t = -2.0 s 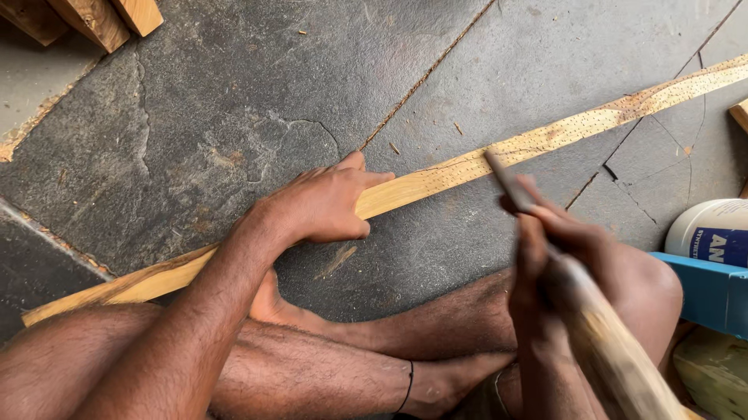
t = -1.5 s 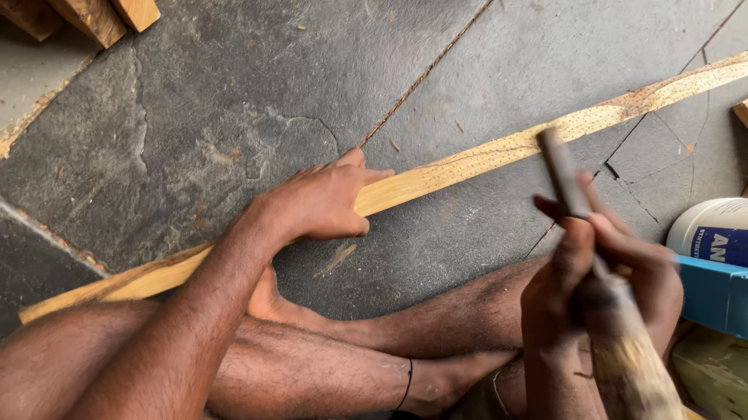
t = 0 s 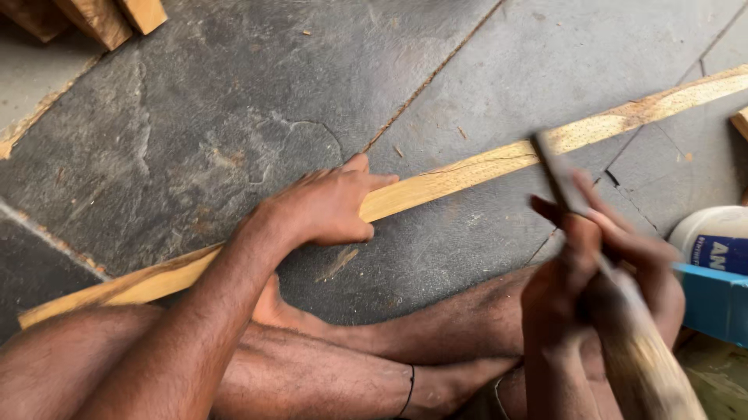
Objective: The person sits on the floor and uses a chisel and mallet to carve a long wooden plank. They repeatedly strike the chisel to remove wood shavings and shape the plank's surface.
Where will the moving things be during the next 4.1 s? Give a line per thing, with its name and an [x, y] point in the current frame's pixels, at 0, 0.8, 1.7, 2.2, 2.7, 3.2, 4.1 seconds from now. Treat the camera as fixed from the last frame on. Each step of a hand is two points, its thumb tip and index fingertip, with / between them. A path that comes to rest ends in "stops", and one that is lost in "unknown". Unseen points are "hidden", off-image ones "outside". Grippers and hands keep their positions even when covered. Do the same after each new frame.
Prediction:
long wooden plank: [439, 183] [443, 183] [466, 194] [479, 186] [454, 181] [449, 178] [435, 183]
wooden-handled chisel: [612, 301] [604, 315] [643, 319] [609, 307] [583, 291] [593, 304] [540, 282]
left hand: [357, 233]/[393, 175] [359, 234]/[397, 179] [340, 267]/[331, 214] [361, 236]/[360, 210] [345, 234]/[347, 203] [344, 228]/[360, 208] [379, 231]/[356, 202]
right hand: [590, 203]/[585, 200] [564, 208]/[584, 210] [609, 252]/[618, 247] [567, 240]/[607, 230] [532, 235]/[569, 216] [541, 243]/[557, 234] [484, 222]/[496, 222]

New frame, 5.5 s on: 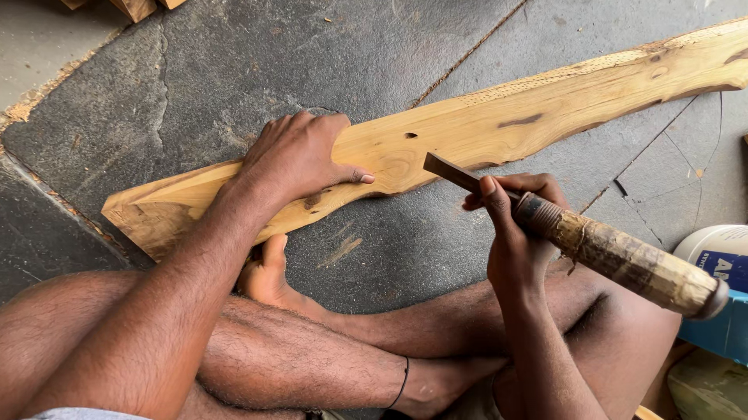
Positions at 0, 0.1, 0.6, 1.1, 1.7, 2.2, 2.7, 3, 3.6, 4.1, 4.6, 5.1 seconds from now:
wooden-handled chisel: [552, 222] [555, 223] [558, 216] [561, 203] [571, 182] [560, 179] [519, 201] [571, 200] [562, 214] [560, 212] [562, 207] [551, 214]
left hand: [370, 185]/[337, 152] [372, 188]/[338, 151] [372, 195]/[347, 158] [373, 196]/[352, 159] [373, 195]/[354, 159] [373, 198]/[354, 158] [371, 196]/[357, 144] [379, 194]/[361, 136] [373, 197]/[356, 142] [374, 197]/[358, 140] [372, 197]/[355, 150] [373, 195]/[357, 149]
right hand: [490, 186]/[504, 188] [490, 180]/[505, 187] [491, 173]/[505, 183] [488, 168]/[510, 182] [501, 157]/[514, 164] [501, 155]/[504, 164] [490, 171]/[482, 180] [528, 165]/[524, 179] [504, 172]/[518, 182] [503, 172]/[514, 180] [503, 170]/[516, 180] [482, 173]/[502, 182]

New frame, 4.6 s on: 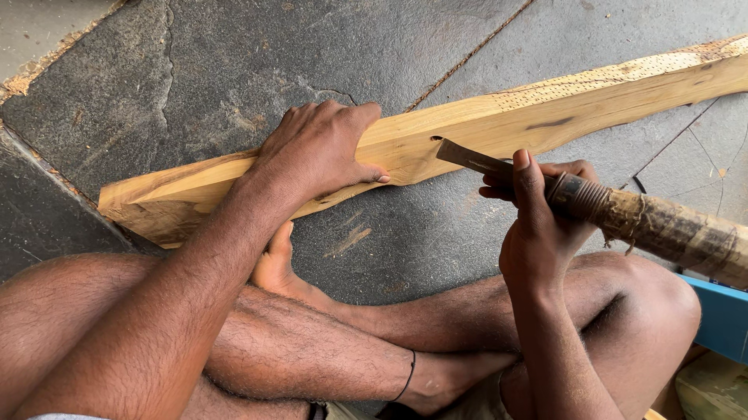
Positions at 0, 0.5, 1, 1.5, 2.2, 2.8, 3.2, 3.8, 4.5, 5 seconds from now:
wooden-handled chisel: [587, 202] [575, 209] [513, 243] [546, 217] [549, 235] [569, 199] [543, 193] [535, 189] [594, 177] [593, 246]
left hand: [382, 186]/[365, 136] [383, 184]/[367, 135] [383, 182]/[370, 126] [383, 181]/[363, 138] [383, 169]/[351, 127] [381, 172]/[345, 126] [379, 173]/[344, 123] [379, 172]/[343, 124] [380, 173]/[345, 123] [379, 179]/[352, 134]
right hand: [525, 161]/[537, 171] [502, 163]/[522, 173] [446, 184]/[479, 176] [468, 178]/[498, 171] [500, 175]/[525, 177] [511, 161]/[532, 154] [482, 158]/[504, 148] [477, 151]/[494, 146] [539, 148]/[555, 132] [536, 201]/[581, 212]

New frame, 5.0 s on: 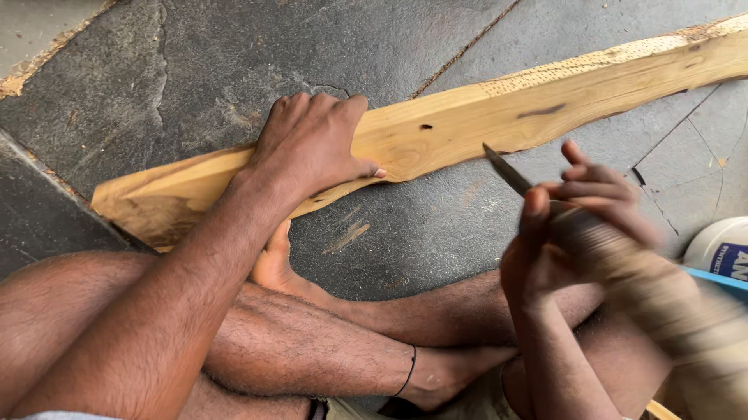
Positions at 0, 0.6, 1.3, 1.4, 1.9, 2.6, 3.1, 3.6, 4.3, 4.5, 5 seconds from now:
wooden-handled chisel: [590, 243] [403, 281] [390, 276] [396, 274] [402, 272] [412, 278] [411, 285] [395, 279] [436, 261] [418, 265] [394, 271]
left hand: [375, 176]/[346, 131] [369, 183]/[352, 144] [368, 182]/[357, 143] [368, 184]/[354, 144] [370, 183]/[357, 141] [370, 191]/[355, 143] [369, 191]/[353, 145] [364, 180]/[354, 141] [366, 180]/[354, 145] [370, 182]/[362, 136] [368, 182]/[353, 147]
right hand: [533, 198]/[578, 209] [367, 235]/[375, 226] [366, 238]/[365, 221] [367, 231]/[372, 220] [369, 229]/[375, 219] [384, 223]/[385, 218] [378, 243]/[385, 238] [365, 240]/[365, 227] [384, 211]/[403, 209] [377, 210]/[395, 205] [367, 225]/[371, 209]

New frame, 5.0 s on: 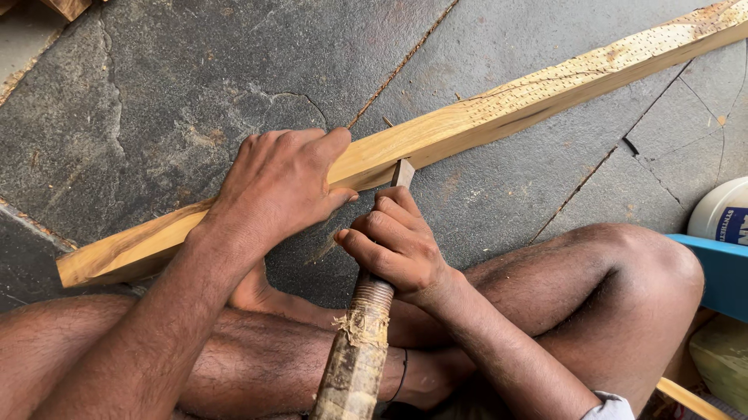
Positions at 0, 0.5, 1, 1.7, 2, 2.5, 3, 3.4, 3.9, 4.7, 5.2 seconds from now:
wooden-handled chisel: [373, 297] [371, 297] [416, 295] [591, 234] [559, 207] [595, 210] [578, 191] [382, 297] [349, 297] stops
left hand: [347, 197]/[328, 162] [347, 200]/[331, 156] [344, 199]/[334, 148] [357, 187]/[311, 146] [359, 185]/[309, 146] [358, 182]/[308, 149] [359, 180]/[312, 145] [360, 189]/[314, 150] [346, 198]/[333, 149] [350, 202]/[338, 143] [349, 205]/[339, 148]
right hand: [343, 250]/[343, 236] [345, 241]/[342, 234] [400, 227]/[403, 230] [555, 189]/[525, 206] [520, 164]/[501, 184] [562, 159]/[547, 168] [548, 151]/[536, 157] [360, 238]/[377, 248] [310, 254]/[328, 281] [313, 252]/[327, 271] [314, 257]/[330, 275]

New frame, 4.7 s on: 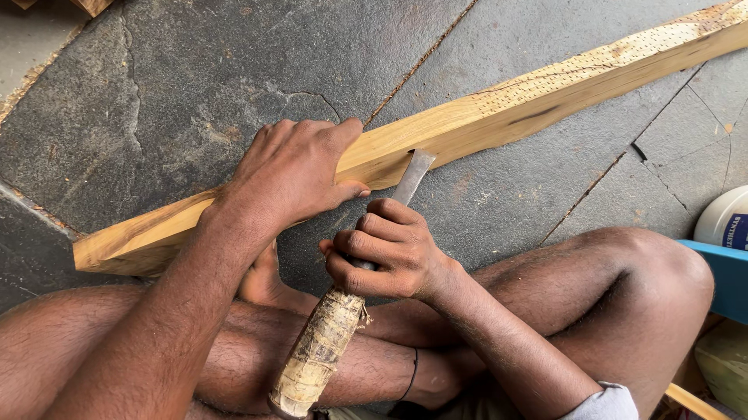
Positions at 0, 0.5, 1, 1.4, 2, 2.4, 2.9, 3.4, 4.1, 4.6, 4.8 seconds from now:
long wooden plank: [434, 138] [436, 138] [435, 139] [476, 153] [491, 164] [479, 161] [478, 174] [442, 181] [435, 179] stops
wooden-handled chisel: [354, 286] [356, 284] [355, 278] [379, 307] [484, 263] [615, 351] [663, 266] [559, 266] [555, 288] [547, 294] [607, 320]
left hand: [359, 195]/[349, 136] [358, 199]/[350, 141] [362, 197]/[352, 142] [396, 215]/[390, 148] [404, 223]/[395, 169] [375, 220]/[371, 166] [338, 229]/[376, 176] [375, 232]/[379, 172] [354, 225]/[388, 173] stops
right hand: [322, 241]/[335, 259] [323, 246]/[338, 264] [327, 254]/[335, 265] [359, 266]/[353, 265] [420, 220]/[438, 221] [537, 296]/[582, 299] [577, 224]/[643, 231] [480, 182]/[502, 182] [487, 244]/[504, 228] [491, 215]/[506, 213] [556, 236]/[589, 221]

